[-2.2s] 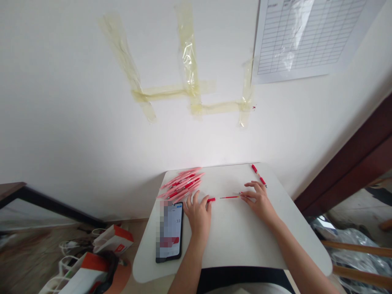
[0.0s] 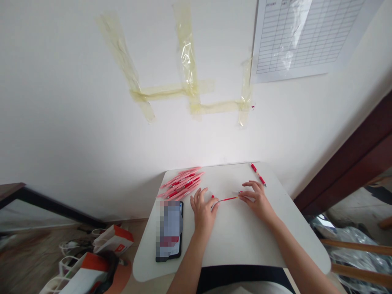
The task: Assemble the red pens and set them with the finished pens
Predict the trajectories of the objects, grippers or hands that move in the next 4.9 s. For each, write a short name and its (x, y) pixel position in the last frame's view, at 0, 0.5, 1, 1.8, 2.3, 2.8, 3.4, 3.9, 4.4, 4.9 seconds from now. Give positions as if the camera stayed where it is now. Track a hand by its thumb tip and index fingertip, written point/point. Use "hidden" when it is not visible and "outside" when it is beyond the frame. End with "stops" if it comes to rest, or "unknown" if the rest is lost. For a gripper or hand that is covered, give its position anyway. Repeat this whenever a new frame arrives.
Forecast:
red pen grip section with metal tip: (213, 198) (217, 198) (218, 199) (218, 202) (216, 201) (214, 200) (211, 198) (217, 196) (223, 192) (223, 192)
thin red ink refill: (227, 199) (228, 198) (229, 195) (229, 197) (233, 192) stops
left hand: (216, 204)/(218, 201) (216, 204)/(218, 202) (216, 205)/(218, 204) (217, 204)/(219, 202) (218, 201)/(219, 203) (213, 199)/(213, 199) (209, 203)/(209, 208) (225, 211)/(225, 211) (217, 203)/(217, 204) (214, 201)/(214, 201)

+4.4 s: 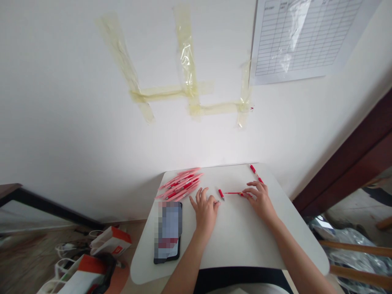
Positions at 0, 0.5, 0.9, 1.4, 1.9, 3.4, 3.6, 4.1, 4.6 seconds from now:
left hand: (217, 204)/(216, 205) (213, 202)/(213, 203) (211, 205)/(212, 205) (212, 204)/(214, 205) (216, 207)/(217, 204) (217, 206)/(218, 200) (218, 206)/(218, 199) (217, 206)/(217, 199) (223, 209)/(221, 198)
right hand: (245, 192)/(243, 193) (245, 193)/(243, 193) (245, 191)/(243, 192) (247, 191)/(244, 192) (250, 191)/(244, 193) (240, 182)/(236, 176) (247, 196)/(246, 189) stops

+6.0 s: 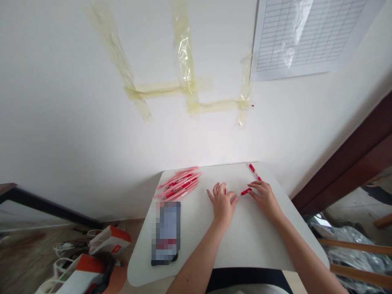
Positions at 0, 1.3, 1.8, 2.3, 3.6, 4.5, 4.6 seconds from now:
pen barrel with red clip: (246, 192) (242, 194) (242, 195) (243, 200) stops
small red pen plunger: hidden (231, 204) (230, 203) (232, 203) (228, 199) stops
left hand: (236, 199)/(236, 197) (231, 207)/(229, 205) (226, 205)/(228, 204) (228, 204)/(230, 203) (225, 202)/(226, 201) (222, 202)/(223, 201) (221, 202)/(223, 201)
right hand: (249, 191)/(247, 187) (247, 195)/(246, 194) (246, 197)/(245, 193) (241, 202)/(237, 201) (250, 192)/(247, 191) (245, 199)/(242, 195) (243, 199)/(240, 197)

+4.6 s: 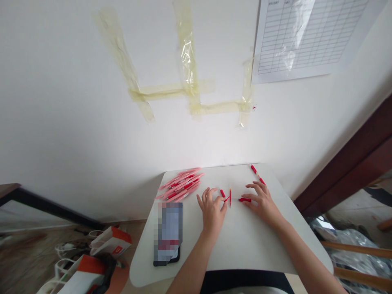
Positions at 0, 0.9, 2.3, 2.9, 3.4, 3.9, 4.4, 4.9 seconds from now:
pen barrel with red clip: (245, 200) (242, 191) (233, 190) stops
small red pen plunger: (227, 199) (226, 199) (226, 199) (232, 202) (238, 195) (236, 198) (239, 202) (239, 198)
right hand: (245, 201)/(242, 198) (242, 190)/(240, 194) (239, 193)/(235, 192) (238, 200)/(234, 201) (244, 192)/(241, 193) (243, 194)/(239, 194) (240, 201)/(243, 198) (246, 196)/(238, 196)

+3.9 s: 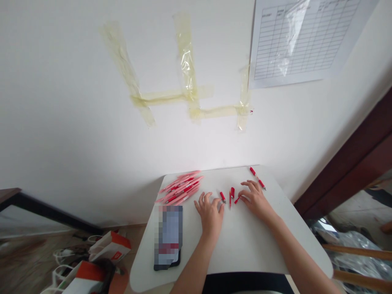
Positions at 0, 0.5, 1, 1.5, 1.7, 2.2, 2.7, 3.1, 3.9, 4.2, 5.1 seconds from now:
right hand: (243, 196)/(239, 197) (240, 203)/(242, 201) (246, 198)/(238, 199) (239, 202)/(241, 199) (241, 201)/(240, 197) (241, 200)/(238, 196) (244, 199)/(241, 194) (251, 196)/(246, 193) (247, 196)/(245, 195) (247, 196)/(244, 195) (243, 196)/(240, 192)

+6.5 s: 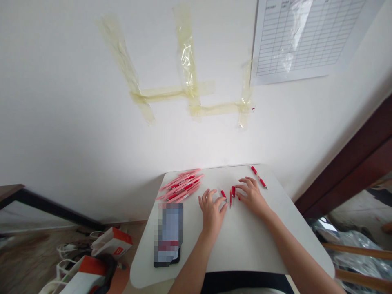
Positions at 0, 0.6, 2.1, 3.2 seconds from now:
left hand: (224, 205)/(226, 200) (223, 204)/(224, 200) (220, 198)/(217, 193) (223, 198)/(223, 197)

